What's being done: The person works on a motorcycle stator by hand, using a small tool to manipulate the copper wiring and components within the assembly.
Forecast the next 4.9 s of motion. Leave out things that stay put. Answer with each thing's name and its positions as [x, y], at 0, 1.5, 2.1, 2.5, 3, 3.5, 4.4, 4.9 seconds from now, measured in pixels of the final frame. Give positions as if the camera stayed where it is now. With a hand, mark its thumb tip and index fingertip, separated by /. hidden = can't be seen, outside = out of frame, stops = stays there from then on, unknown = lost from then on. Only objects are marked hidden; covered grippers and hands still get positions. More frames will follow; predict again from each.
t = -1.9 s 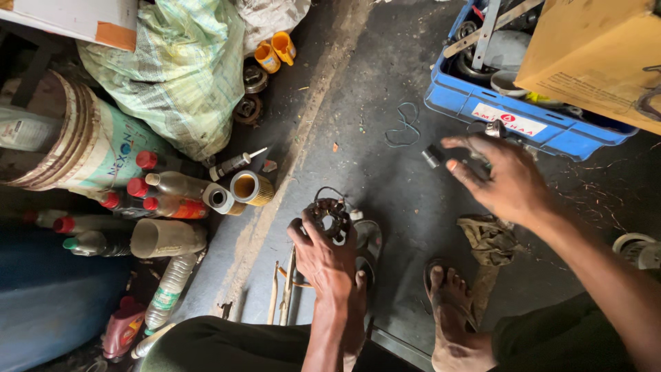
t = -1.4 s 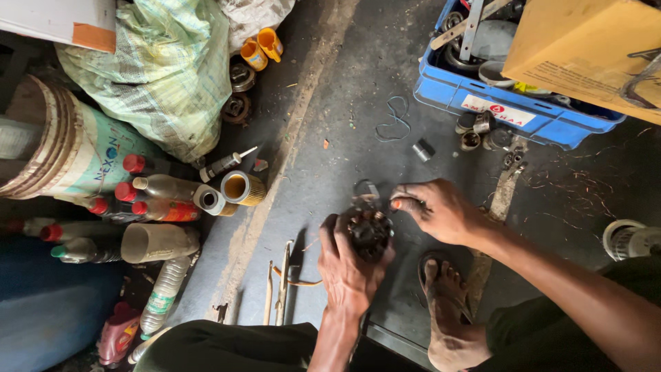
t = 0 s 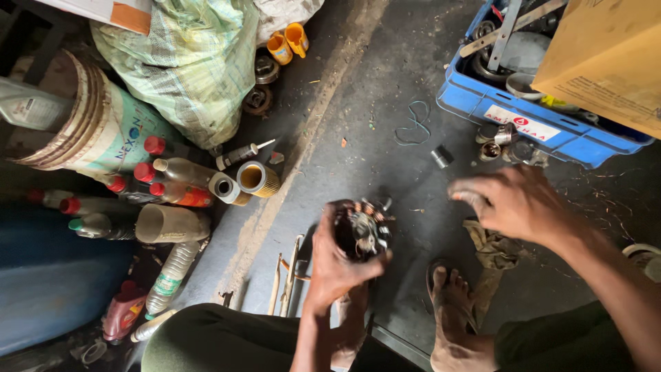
motorcycle stator with copper coils: [362, 231] [374, 244] [395, 253] [352, 215] [385, 266] [345, 217] [353, 225] [375, 232]
thin copper wire strand: hidden hidden [470, 173] [442, 180] [441, 176] [441, 172] [416, 203] [402, 219]
left hand: [384, 248]/[350, 207] [393, 280]/[375, 215] [399, 296]/[385, 218] [377, 231]/[335, 207] [390, 312]/[390, 236] [373, 228]/[335, 204] [379, 237]/[337, 205] [403, 244]/[360, 210]
right hand: [474, 203]/[453, 193] [493, 160]/[482, 153] [513, 140]/[504, 136] [511, 166]/[500, 160] [521, 131]/[517, 132] [522, 141]/[517, 136] [459, 183]/[459, 168] [420, 233]/[415, 208]

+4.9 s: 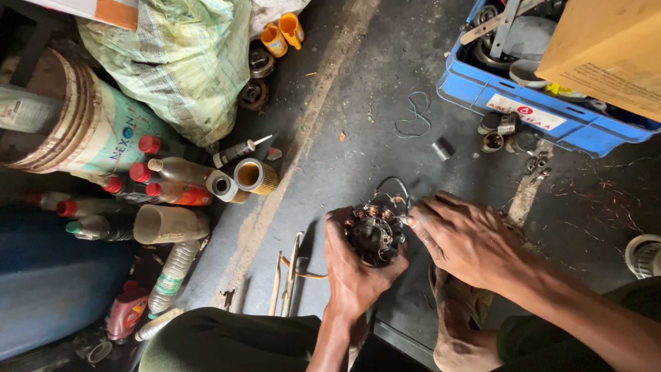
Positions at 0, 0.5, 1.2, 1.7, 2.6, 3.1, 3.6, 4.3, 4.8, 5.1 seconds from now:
motorcycle stator with copper coils: [374, 235] [378, 239] [382, 239] [387, 251] [370, 234] [387, 239] [391, 242] [394, 253] [393, 262] [389, 250]
thin copper wire strand: [403, 219] [407, 222] [408, 223] hidden hidden [415, 225] [415, 229] hidden hidden hidden
left hand: [403, 247]/[358, 213] [408, 257]/[365, 212] [407, 259]/[369, 216] [413, 285]/[380, 222] [396, 254]/[365, 214] [412, 258]/[372, 214] [417, 260]/[378, 220] [416, 285]/[385, 223] [396, 302]/[402, 230] [414, 285]/[382, 219]
right hand: [421, 233]/[416, 207] [424, 237]/[419, 213] [428, 240]/[420, 216] [428, 251]/[428, 239] [442, 210]/[446, 225] [430, 238]/[425, 212] [427, 234]/[427, 222] [430, 249]/[446, 251] [424, 267]/[444, 269] [431, 244]/[448, 250]

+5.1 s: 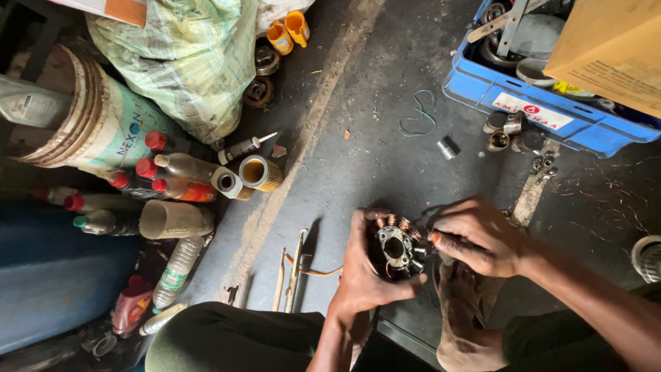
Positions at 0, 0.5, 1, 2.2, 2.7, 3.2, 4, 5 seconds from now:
motorcycle stator with copper coils: [396, 247] [386, 231] [392, 234] [407, 249] [394, 240] [401, 247] [398, 245] [407, 244]
left hand: [421, 283]/[389, 216] [413, 249]/[377, 209] [418, 250]/[378, 208] [421, 287]/[406, 217] [434, 263]/[381, 213] [440, 271]/[391, 216] [429, 269]/[383, 212] [422, 271]/[402, 213]
right hand: [438, 242]/[455, 248] [435, 233]/[441, 228] [429, 231]/[428, 213] [438, 242]/[450, 255] [437, 227]/[452, 225] [450, 214]/[441, 213] [446, 237]/[426, 229] [461, 223]/[434, 208]

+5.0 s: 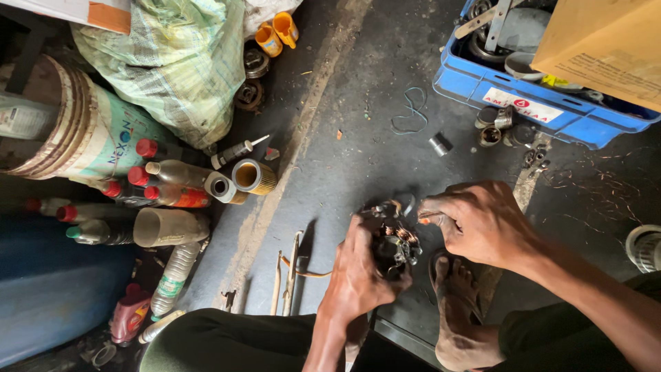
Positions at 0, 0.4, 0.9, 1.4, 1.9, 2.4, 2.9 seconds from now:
thin copper wire strand: hidden hidden [422, 222] [420, 224] [418, 225] [416, 227] [422, 198]
left hand: [409, 272]/[386, 215] [417, 278]/[380, 221] [410, 270]/[387, 214] [408, 276]/[388, 223] [425, 274]/[386, 206] [408, 258]/[372, 199] [412, 262]/[386, 207]
right hand: [445, 222]/[419, 209] [432, 214]/[416, 207] [440, 233]/[432, 214] [435, 241]/[429, 227] [427, 223]/[445, 242] [420, 226]/[423, 216] [448, 195]/[443, 187]

